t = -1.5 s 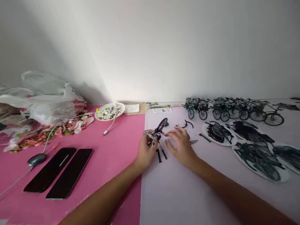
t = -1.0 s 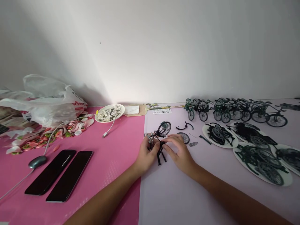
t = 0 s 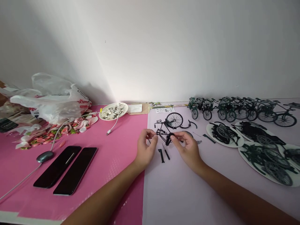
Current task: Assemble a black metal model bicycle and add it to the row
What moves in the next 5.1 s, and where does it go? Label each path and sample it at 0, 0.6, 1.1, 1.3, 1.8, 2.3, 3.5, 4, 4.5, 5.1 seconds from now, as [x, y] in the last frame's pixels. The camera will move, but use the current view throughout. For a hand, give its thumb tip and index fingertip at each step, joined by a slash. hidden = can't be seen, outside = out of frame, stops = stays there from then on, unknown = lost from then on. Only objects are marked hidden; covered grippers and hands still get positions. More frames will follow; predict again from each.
black model bicycle under assembly: [167, 129] [167, 129] [163, 129] [162, 129] [161, 128] [160, 127] [146, 120] [146, 121] [148, 122] [162, 127]
left hand: [155, 135]/[155, 135] [168, 146]/[170, 135] [170, 144]/[165, 135] [169, 142]/[162, 135] [166, 140]/[161, 134] [164, 138]/[160, 133] [152, 127]/[147, 125] [151, 127]/[147, 125] [151, 127]/[147, 124] [161, 133]/[160, 129]
right hand: [172, 137]/[174, 135] [172, 139]/[173, 137] [170, 142]/[169, 139] [167, 144]/[166, 140] [176, 137]/[170, 138] [186, 138]/[188, 131] [190, 130]/[185, 129] [184, 132]/[180, 132] [181, 132]/[176, 133] [174, 134]/[171, 130]

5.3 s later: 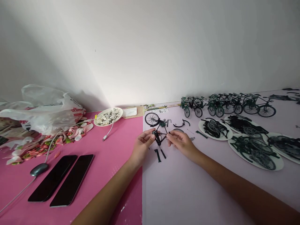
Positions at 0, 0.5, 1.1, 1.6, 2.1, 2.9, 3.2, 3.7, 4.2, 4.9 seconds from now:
left hand: [156, 135]/[155, 130] [164, 142]/[161, 135] [158, 143]/[161, 142] [157, 141]/[159, 140] [158, 140]/[158, 137] [158, 140]/[158, 137] [157, 139]/[157, 137] [157, 139]/[157, 137] [158, 141]/[160, 139] [160, 141]/[160, 139]
right hand: [167, 134]/[167, 141] [168, 133]/[172, 140] [162, 150]/[164, 145] [169, 138]/[169, 139] [172, 136]/[170, 136] [169, 136]/[167, 138] [169, 135]/[167, 138] [169, 135]/[167, 138] [171, 135]/[165, 137] [168, 138]/[165, 134]

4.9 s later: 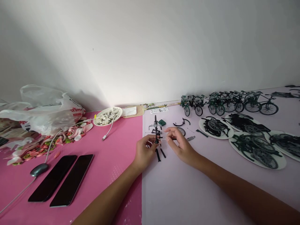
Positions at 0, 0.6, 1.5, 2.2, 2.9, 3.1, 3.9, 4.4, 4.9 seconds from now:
black model bicycle under assembly: [157, 132] [157, 132] [154, 131] [153, 131] [153, 131] [153, 131] [153, 130] [149, 129] [138, 124]
small black-handled screwdriver: [167, 139] [169, 138] [173, 132] [173, 137] stops
left hand: [160, 140]/[160, 138] [160, 141]/[160, 138] [158, 138]/[156, 136] [159, 138]/[155, 135] [158, 138]/[155, 135] [158, 138]/[156, 135] [157, 137]/[155, 135] [154, 136]/[152, 133] [144, 128]/[140, 127]
right hand: [168, 138]/[165, 133] [168, 139]/[166, 132] [173, 133]/[172, 130] [185, 130]/[179, 121] [191, 126]/[185, 118] [188, 128]/[181, 122] [174, 136]/[167, 129] [180, 133]/[174, 124] [176, 135]/[171, 129]

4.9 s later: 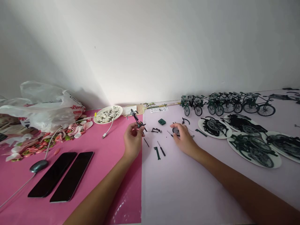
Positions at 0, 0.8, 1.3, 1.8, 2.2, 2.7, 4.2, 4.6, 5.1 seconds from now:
black model bicycle under assembly: [138, 122] [137, 122] [137, 122] [139, 124] [143, 124] [149, 128] [156, 132] stops
flat gray chain guard: [190, 137] [190, 137] [190, 137] [189, 137] [187, 132] [170, 137] [162, 143] [162, 144] [160, 141]
left hand: [144, 126]/[141, 125] [143, 126]/[140, 125] [143, 126]/[140, 125] [145, 128]/[142, 126] [149, 130]/[146, 128] [155, 133]/[152, 131] [162, 143]/[161, 139] [161, 141]/[161, 137] [159, 139]/[159, 135]
right hand: [175, 134]/[171, 128] [165, 143]/[162, 136] [169, 139]/[165, 134] [190, 135]/[192, 134] [186, 136]/[188, 137] [170, 139]/[169, 138] [167, 140]/[163, 145] [165, 141]/[163, 144] [178, 128]/[171, 129]

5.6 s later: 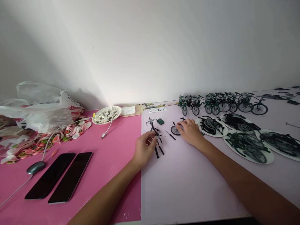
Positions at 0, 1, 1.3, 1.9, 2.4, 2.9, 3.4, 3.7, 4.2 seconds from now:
curved black mudguard with strut: [177, 123] [178, 120] [176, 120] [171, 131] [165, 133] [160, 140] stops
left hand: [158, 137]/[158, 134] [153, 132]/[152, 131] [152, 132]/[152, 131] [152, 130]/[150, 132] [153, 131]/[150, 132] [156, 134]/[153, 135] [157, 134]/[154, 134] [158, 134]/[154, 134] [159, 135]/[156, 135]
right hand: [176, 125]/[177, 126] [174, 126]/[176, 121] [173, 125]/[174, 121] [171, 127]/[171, 126] [168, 131]/[169, 129] [163, 141]/[166, 143] [163, 140]/[165, 144] [162, 140]/[163, 139] [162, 140]/[163, 141]

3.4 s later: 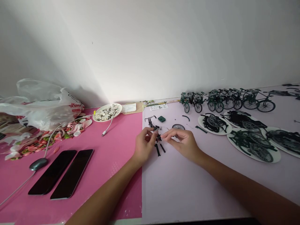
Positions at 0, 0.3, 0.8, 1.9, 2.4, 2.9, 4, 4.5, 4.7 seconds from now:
left hand: [158, 131]/[155, 131] [159, 132]/[155, 132] [160, 133]/[157, 133] [163, 134]/[158, 135] [164, 134]/[159, 135] [163, 134]/[158, 136] [156, 129]/[157, 134] [160, 133]/[158, 134] [160, 134]/[158, 134]
right hand: [164, 138]/[166, 142] [163, 137]/[164, 137] [163, 137]/[165, 139] [168, 135]/[166, 139] [168, 136]/[165, 142] [165, 139]/[164, 142] [158, 145]/[156, 132] [158, 147]/[156, 131] [163, 141]/[157, 132]

